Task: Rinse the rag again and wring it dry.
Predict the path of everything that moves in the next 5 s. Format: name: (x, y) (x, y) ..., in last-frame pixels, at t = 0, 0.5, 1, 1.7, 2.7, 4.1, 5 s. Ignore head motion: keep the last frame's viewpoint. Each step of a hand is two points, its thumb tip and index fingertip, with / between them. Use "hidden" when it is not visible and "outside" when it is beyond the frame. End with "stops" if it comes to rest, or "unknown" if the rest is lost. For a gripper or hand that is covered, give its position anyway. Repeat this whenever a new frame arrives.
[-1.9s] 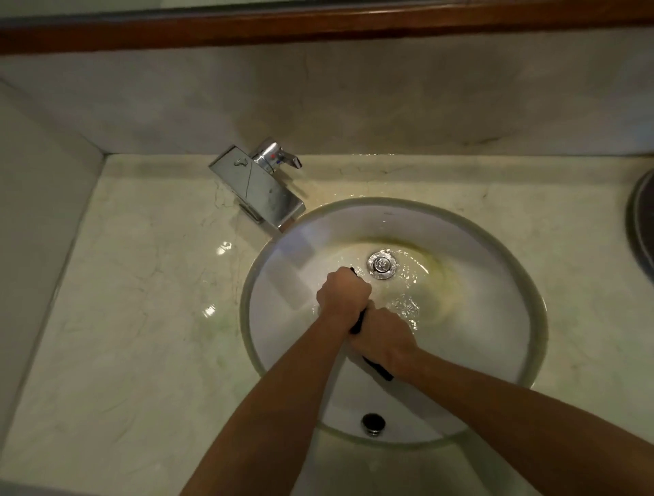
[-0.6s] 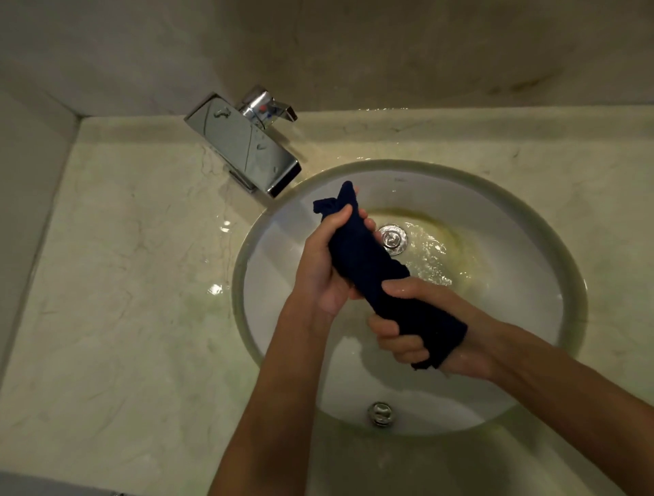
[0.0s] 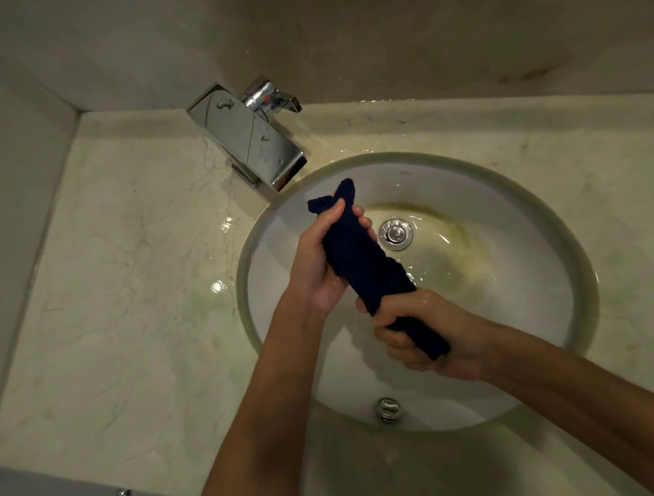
dark blue rag: (376, 274) (413, 274) (378, 281) (365, 299) (447, 244) (620, 247) outside
left hand: (351, 205)/(361, 218) (364, 186)/(367, 190) (380, 229)/(379, 245) (356, 250)/(351, 246) (375, 206)/(370, 237) (629, 152)/(575, 189) outside/(578, 189)
right hand: (378, 331)/(366, 326) (411, 258)/(344, 317) (358, 306)/(382, 310) (371, 305)/(381, 292) (459, 284)/(479, 252) outside unknown

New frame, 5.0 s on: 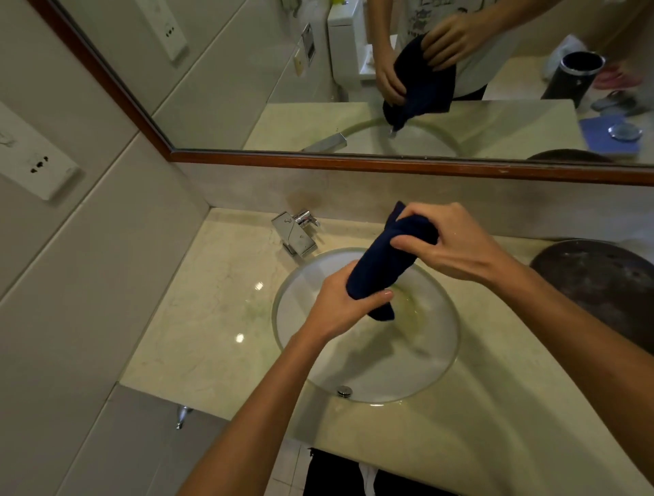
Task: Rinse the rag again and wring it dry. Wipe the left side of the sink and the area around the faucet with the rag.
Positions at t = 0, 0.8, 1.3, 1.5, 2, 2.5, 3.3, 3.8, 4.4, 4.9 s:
dark blue rag: (386, 259) (272, 275) (196, 255) (210, 227) (229, 235) (260, 240) (229, 234) (195, 297) (197, 365) (303, 391)
left hand: (388, 291)/(378, 266) (243, 275)/(245, 267) (180, 238)/(176, 216) (191, 215)/(179, 198) (235, 222)/(225, 213) (267, 224)/(259, 214) (236, 221)/(224, 209) (204, 285)/(189, 269) (206, 349)/(186, 329) (316, 373)/(291, 347)
right hand: (393, 236)/(395, 231) (295, 274)/(298, 261) (205, 234)/(223, 229) (234, 205)/(256, 183) (273, 221)/(285, 212) stops

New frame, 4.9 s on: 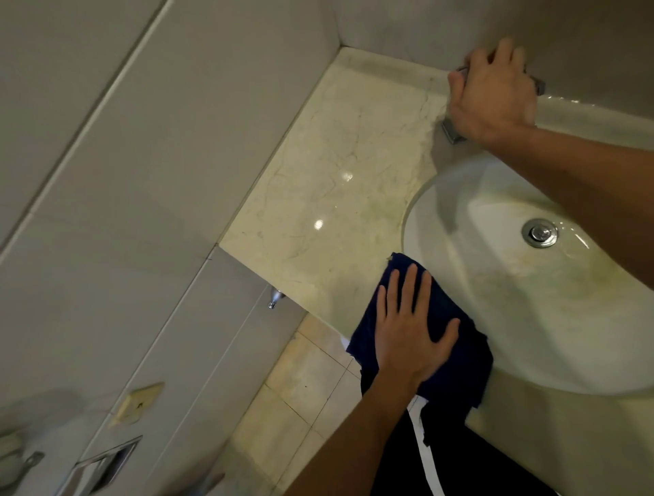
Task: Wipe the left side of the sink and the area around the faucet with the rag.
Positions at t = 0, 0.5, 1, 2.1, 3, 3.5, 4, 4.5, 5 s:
dark blue rag: (429, 332) (330, 278) (365, 174) (370, 230) (393, 317) (387, 303) (386, 190) (392, 133) (409, 107)
left hand: (454, 318)/(424, 273) (344, 270)/(319, 232) (397, 153)/(356, 129) (404, 213)/(363, 183) (423, 290)/(371, 265) (418, 277)/(376, 247) (417, 163)/(372, 145) (429, 103)/(386, 86) (451, 78)/(406, 65)

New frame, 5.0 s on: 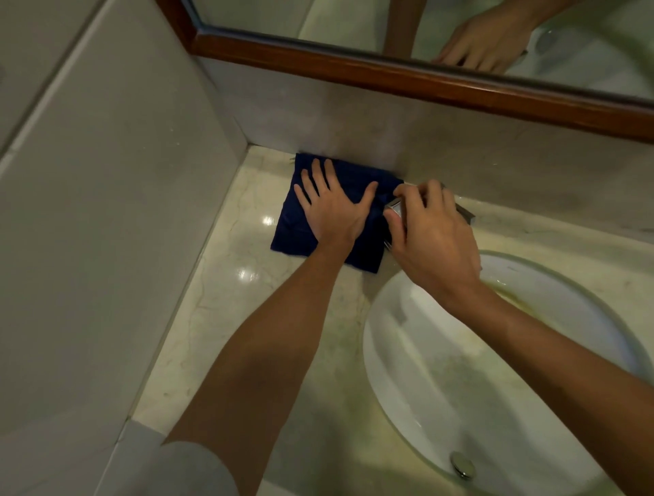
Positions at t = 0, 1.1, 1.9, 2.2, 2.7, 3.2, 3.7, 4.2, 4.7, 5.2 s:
dark blue rag: (336, 212) (332, 210) (321, 188) (339, 185) (379, 181) (378, 184) (442, 197) (439, 194) (502, 218) (551, 233)
left hand: (372, 185)/(323, 166) (313, 233)/(315, 230) (355, 202)/(351, 187) (385, 197)/(379, 192) (371, 196)/(376, 188) (364, 257)/(360, 228) (364, 253)/(356, 232) (364, 252)/(355, 235) stops
right hand: (393, 208)/(404, 192) (393, 208)/(405, 197) (390, 210)/(403, 197) (391, 208)/(402, 196) (391, 207)/(403, 191) (448, 222)/(454, 204) (477, 229)/(496, 217) (425, 212)/(419, 199) (488, 229)/(486, 204) (523, 243)/(524, 213)

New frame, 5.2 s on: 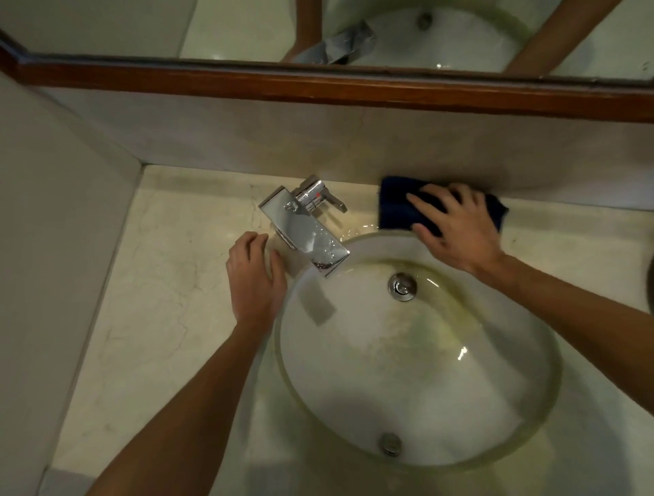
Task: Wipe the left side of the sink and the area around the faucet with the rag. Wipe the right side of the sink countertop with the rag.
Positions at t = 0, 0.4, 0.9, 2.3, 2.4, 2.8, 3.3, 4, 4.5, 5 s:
dark blue rag: (437, 207) (367, 207) (372, 218) (406, 223) (399, 231) (412, 291) (493, 332) (569, 318) (530, 395) (517, 236)
left hand: (271, 252)/(266, 240) (269, 253)/(266, 240) (268, 253)/(265, 241) (367, 283)/(374, 274) (395, 253)/(390, 245) (405, 264)/(428, 276) (432, 316)/(437, 308) (533, 345)/(532, 308) (504, 384)/(511, 378) (470, 217)/(433, 166)
right hand: (416, 220)/(414, 191) (343, 228)/(333, 208) (359, 248)/(340, 234) (428, 231)/(446, 228) (423, 253)/(440, 249) (425, 306)/(447, 284) (558, 301)/(565, 335) (592, 339)/(565, 341) (593, 396)/(576, 377) (601, 185)/(627, 157)

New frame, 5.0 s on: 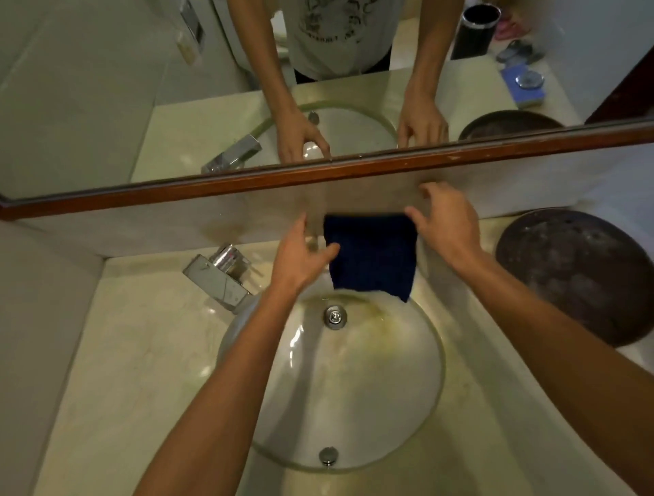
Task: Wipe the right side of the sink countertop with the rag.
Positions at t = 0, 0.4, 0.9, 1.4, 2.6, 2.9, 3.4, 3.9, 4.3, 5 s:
dark blue rag: (372, 255) (371, 254) (371, 258) (442, 256) (594, 412) (612, 445) (481, 447) (317, 494) (247, 483) outside
left hand: (333, 248)/(306, 219) (320, 376)/(325, 371) (322, 395)/(328, 394) (323, 414)/(325, 424) (321, 414)/(320, 429) (322, 414)/(321, 431) (318, 415)/(318, 430) (328, 429)/(318, 420) (269, 454)/(272, 398) outside/(323, 479)
right hand: (408, 210)/(421, 190) (349, 253)/(355, 234) (356, 249)/(352, 231) (420, 249)/(430, 224) (572, 400)/(580, 360) (589, 426)/(622, 398) (463, 429)/(497, 404) (278, 471)/(310, 441) (271, 458)/(288, 426) outside

